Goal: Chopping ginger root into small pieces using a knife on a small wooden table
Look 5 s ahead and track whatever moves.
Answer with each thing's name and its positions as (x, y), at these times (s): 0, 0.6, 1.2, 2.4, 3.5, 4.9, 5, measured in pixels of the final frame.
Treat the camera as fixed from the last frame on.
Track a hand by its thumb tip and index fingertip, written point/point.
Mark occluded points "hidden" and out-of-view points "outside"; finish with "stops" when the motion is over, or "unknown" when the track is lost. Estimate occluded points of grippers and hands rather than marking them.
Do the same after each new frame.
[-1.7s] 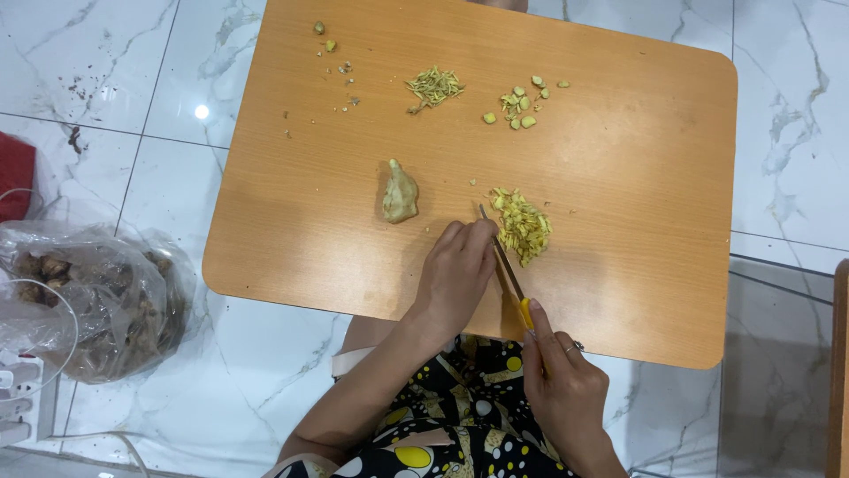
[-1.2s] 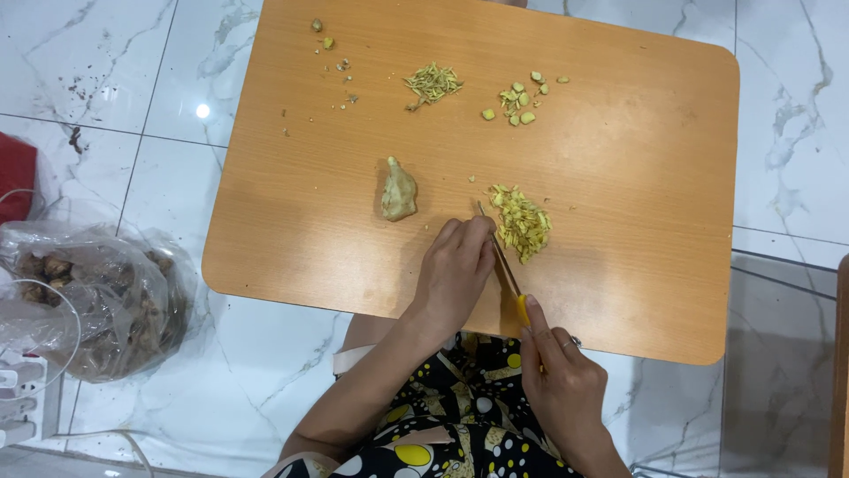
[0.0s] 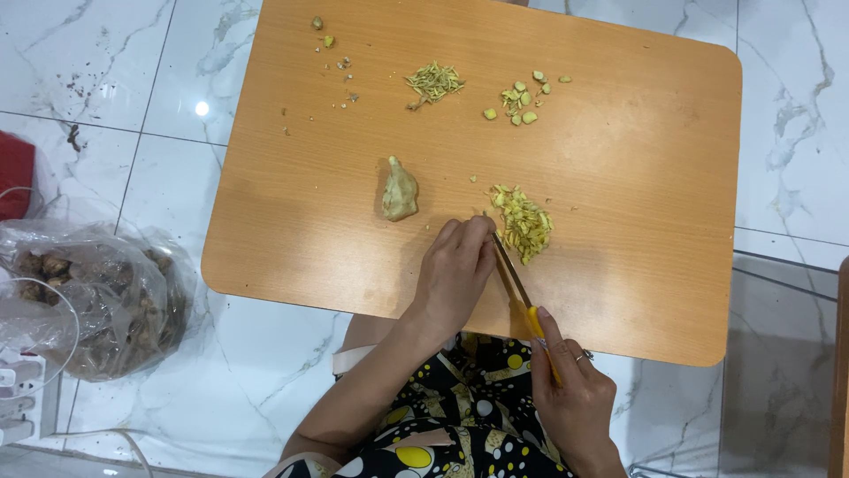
right hand: (540, 345)/(543, 309) (542, 347)/(544, 310) (537, 342)/(539, 305) (550, 344)/(561, 304) (544, 348)/(555, 311) stops

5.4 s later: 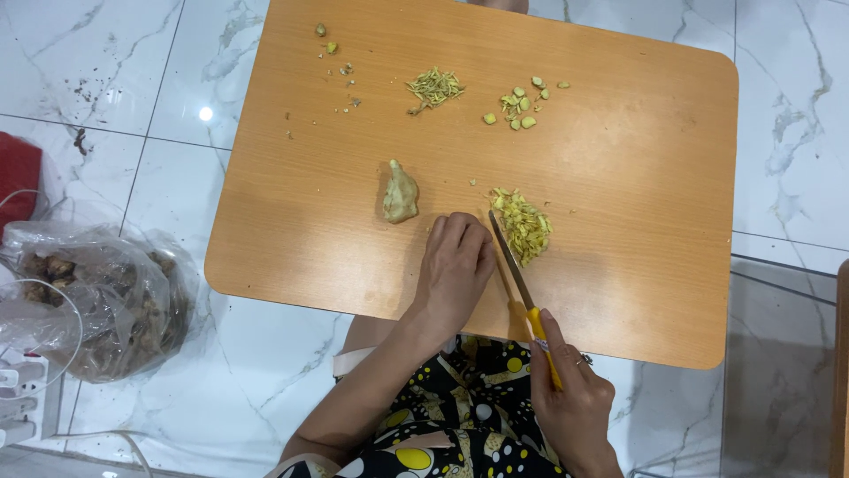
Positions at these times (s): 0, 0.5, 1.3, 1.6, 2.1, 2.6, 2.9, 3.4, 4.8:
left hand: (486, 248)/(487, 244) (486, 248)/(487, 242) (484, 248)/(488, 242) (487, 249)/(488, 243) (483, 242)/(490, 238) (483, 246)/(488, 238) (484, 247)/(487, 241) (483, 247)/(486, 242) (469, 236)/(476, 214)

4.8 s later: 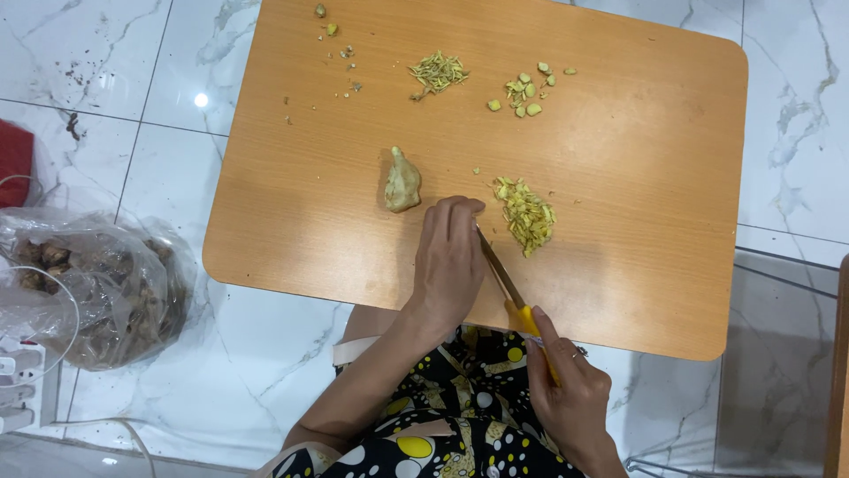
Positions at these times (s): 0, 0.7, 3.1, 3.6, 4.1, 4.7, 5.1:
yellow-handled knife: (516, 297) (533, 277) hidden hidden (530, 263) (538, 240) (531, 247)
round ginger slices: (494, 105) (494, 105) hidden hidden hidden (491, 181) (491, 187)
left hand: (471, 228)/(479, 206) (474, 121)/(481, 108) (512, 219)/(514, 217) (504, 209)/(506, 203) (512, 229)/(520, 221) (476, 189)/(489, 167) (485, 195)/(491, 181)
right hand: (533, 345)/(541, 308) (544, 327)/(557, 287) unknown

